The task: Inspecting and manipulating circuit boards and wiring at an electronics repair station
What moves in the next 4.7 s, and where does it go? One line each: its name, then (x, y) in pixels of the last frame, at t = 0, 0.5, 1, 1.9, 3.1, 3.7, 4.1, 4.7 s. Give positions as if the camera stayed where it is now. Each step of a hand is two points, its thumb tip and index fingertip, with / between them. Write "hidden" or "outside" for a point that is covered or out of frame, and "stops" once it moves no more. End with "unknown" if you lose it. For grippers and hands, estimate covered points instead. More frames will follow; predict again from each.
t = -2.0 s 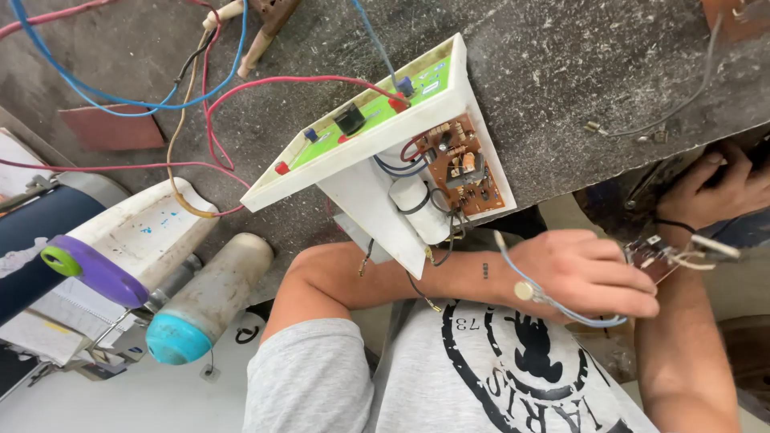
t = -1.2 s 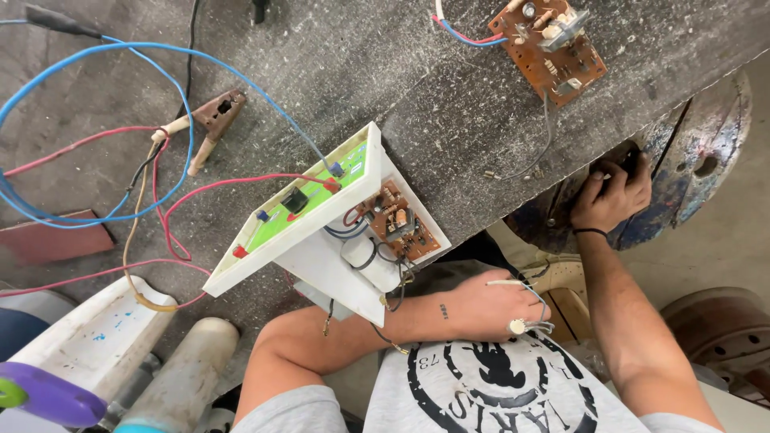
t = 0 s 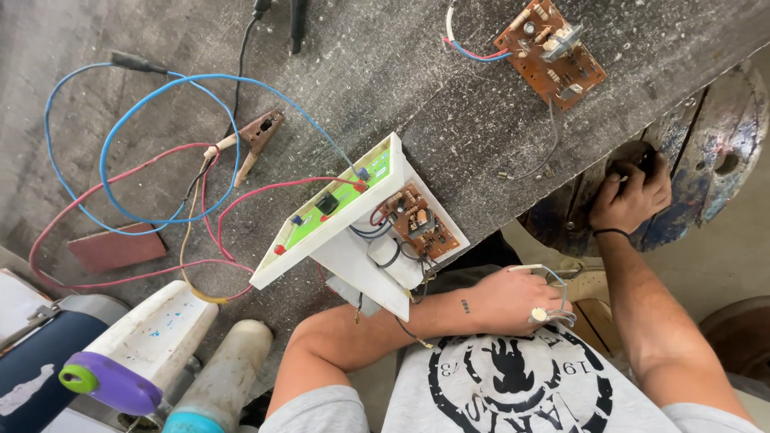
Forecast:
dark red circuit board with blue wires: (561, 292) (557, 290) (540, 304) (575, 302) (677, 220) (545, 85) (500, 86) (441, 106)
left hand: (549, 315)/(565, 313) (539, 304)/(548, 304) (521, 314)/(524, 319) (557, 328)/(569, 319) (628, 257)/(644, 253) (569, 137)/(569, 114) (539, 138)/(537, 110) (503, 184)/(488, 163)
right hand: (619, 174)/(622, 168) (621, 172)/(628, 165) (566, 119)/(639, 33) (634, 85)/(616, 52) (607, 127)/(614, 50) (631, 106)/(620, 77) (640, 104)/(628, 79) (713, 56)/(690, 65)

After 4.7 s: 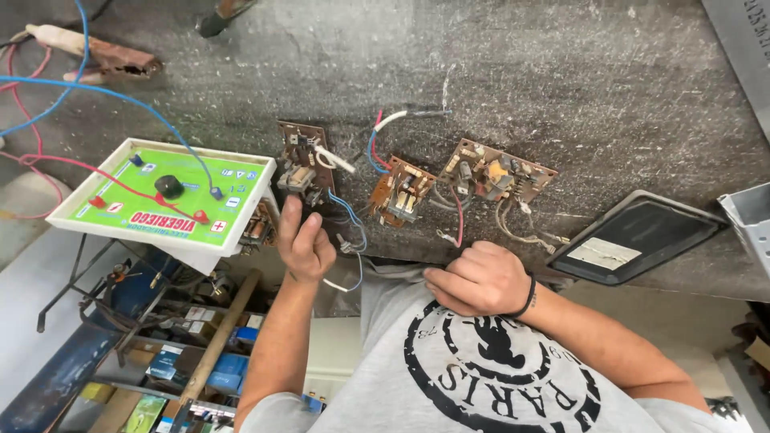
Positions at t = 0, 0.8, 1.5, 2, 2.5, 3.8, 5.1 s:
dark red circuit board with blue wires: (304, 161) (320, 191) stops
dusty tan circuit board with grey wires: (496, 174) (496, 174) (472, 291) (458, 271) (452, 286) (466, 348) (469, 281)
left hand: (318, 232)/(318, 213) (414, 360)/(425, 351) (459, 321)/(457, 288) (452, 300)/(431, 266) (453, 302)/(429, 267) (434, 334)/(452, 316) (366, 302)/(343, 283)
right hand: (433, 285)/(429, 275) (496, 250)/(517, 236) (505, 328)/(509, 324) (493, 309)/(493, 306) (492, 321)/(492, 318) (536, 335)/(528, 299) (528, 277)/(522, 284)

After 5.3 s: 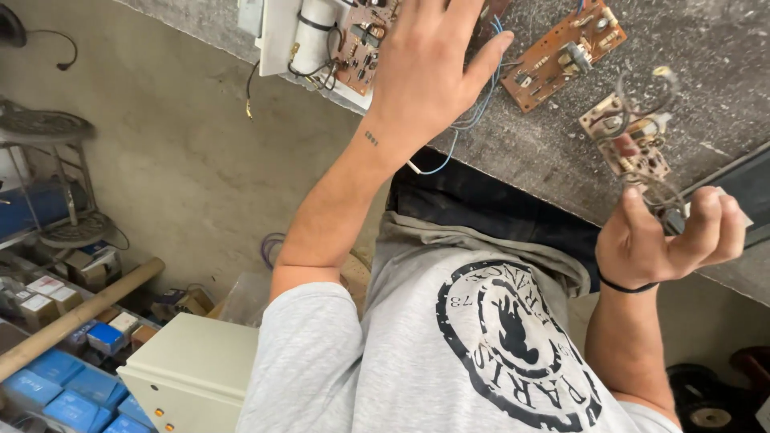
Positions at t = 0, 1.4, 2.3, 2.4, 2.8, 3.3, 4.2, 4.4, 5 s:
dark red circuit board with blue wires: (491, 17) (590, 194) (584, 219) (587, 224) (589, 247) (595, 262) (603, 311) (652, 318) (654, 281)
dusty tan circuit board with grey wires: (627, 141) (695, 122) stops
left hand: (505, 33)/outside (534, 175)/(585, 169) (546, 234)/(577, 204) (545, 235)/(575, 210) (581, 266)/(615, 226) (569, 277)/(601, 251) (581, 300)/(623, 302) (591, 323)/(646, 296) (609, 275)/(608, 261)
right hand: (645, 188)/(627, 196) (608, 225)/(640, 209) (564, 260)/(621, 220) (565, 260)/(623, 226) (565, 265)/(631, 257) (577, 265)/(595, 241) (585, 301)/(580, 263) (610, 300)/(589, 267) (610, 271)/(578, 270)

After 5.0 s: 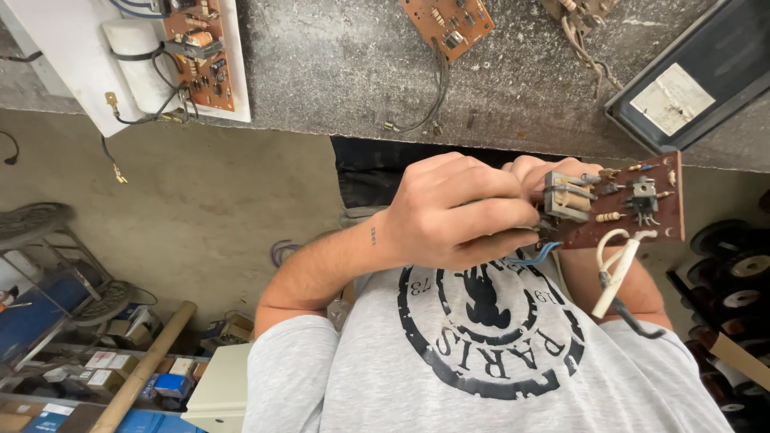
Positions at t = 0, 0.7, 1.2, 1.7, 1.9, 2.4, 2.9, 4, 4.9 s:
dark red circuit board with blue wires: (608, 202) (554, 153) (524, 145) (522, 148) (526, 145) (533, 148) (553, 174) (517, 142) (526, 154)
left hand: (535, 229)/(532, 213) (516, 195)/(531, 181) (503, 186)/(511, 174) (497, 170)/(503, 169) (497, 171)/(502, 167) (500, 184)/(508, 170) (494, 208)/(529, 191) (490, 180)/(493, 170) (495, 182)/(500, 175)
right hand: (570, 196)/(539, 204) (534, 199)/(529, 153) (524, 196)/(523, 166) (517, 197)/(518, 171) (518, 195)/(519, 168) (518, 198)/(523, 168) (520, 213)/(520, 175) (511, 211)/(511, 181) (516, 215)/(517, 187)

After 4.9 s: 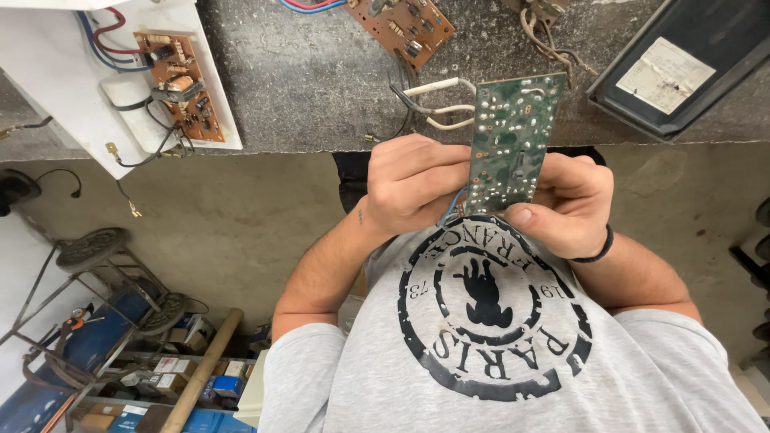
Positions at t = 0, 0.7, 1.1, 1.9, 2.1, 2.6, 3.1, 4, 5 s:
dark red circuit board with blue wires: (511, 144) (510, 140) (507, 146) (492, 148) (484, 153) (480, 154) (460, 177) (460, 192) (542, 242)
left hand: (476, 178)/(481, 171) (474, 164)/(481, 162) (475, 169)/(479, 164) (459, 175)/(447, 152) (466, 153)/(437, 150) (385, 141)/(399, 131) (462, 152)/(440, 152) (416, 158)/(429, 158) (477, 300)/(488, 298)
right hand: (511, 208)/(510, 178) (507, 202)/(506, 170) (497, 206)/(501, 177) (481, 196)/(489, 169) (473, 191)/(479, 168) (483, 199)/(489, 173) (465, 202)/(469, 187) (487, 234)/(480, 205) (583, 245)/(593, 242)

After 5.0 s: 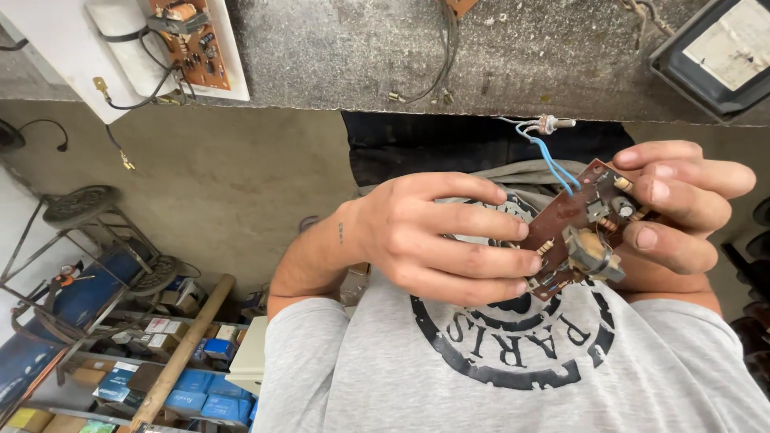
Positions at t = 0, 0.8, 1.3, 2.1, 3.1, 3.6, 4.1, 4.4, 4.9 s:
dark red circuit board with blue wires: (582, 231) (561, 172) (549, 169) (512, 255) (363, 251) (327, 174) (333, 99) (333, 88) (338, 92)
left hand: (507, 289)/(517, 287) (536, 244)/(539, 201) (522, 236)/(536, 197) (405, 294)/(425, 295) (244, 283)/(271, 241) (278, 220)/(264, 189) (275, 124)/(267, 92) (280, 120)/(272, 107) (311, 139)/(298, 123)
right hand: (624, 237)/(638, 235) (569, 131)/(598, 125) (557, 129)/(591, 126) (546, 255)/(577, 263) (427, 229)/(434, 226) (368, 166)/(400, 152) (387, 94)/(369, 84) (378, 112)/(368, 67) (367, 101)/(363, 62)

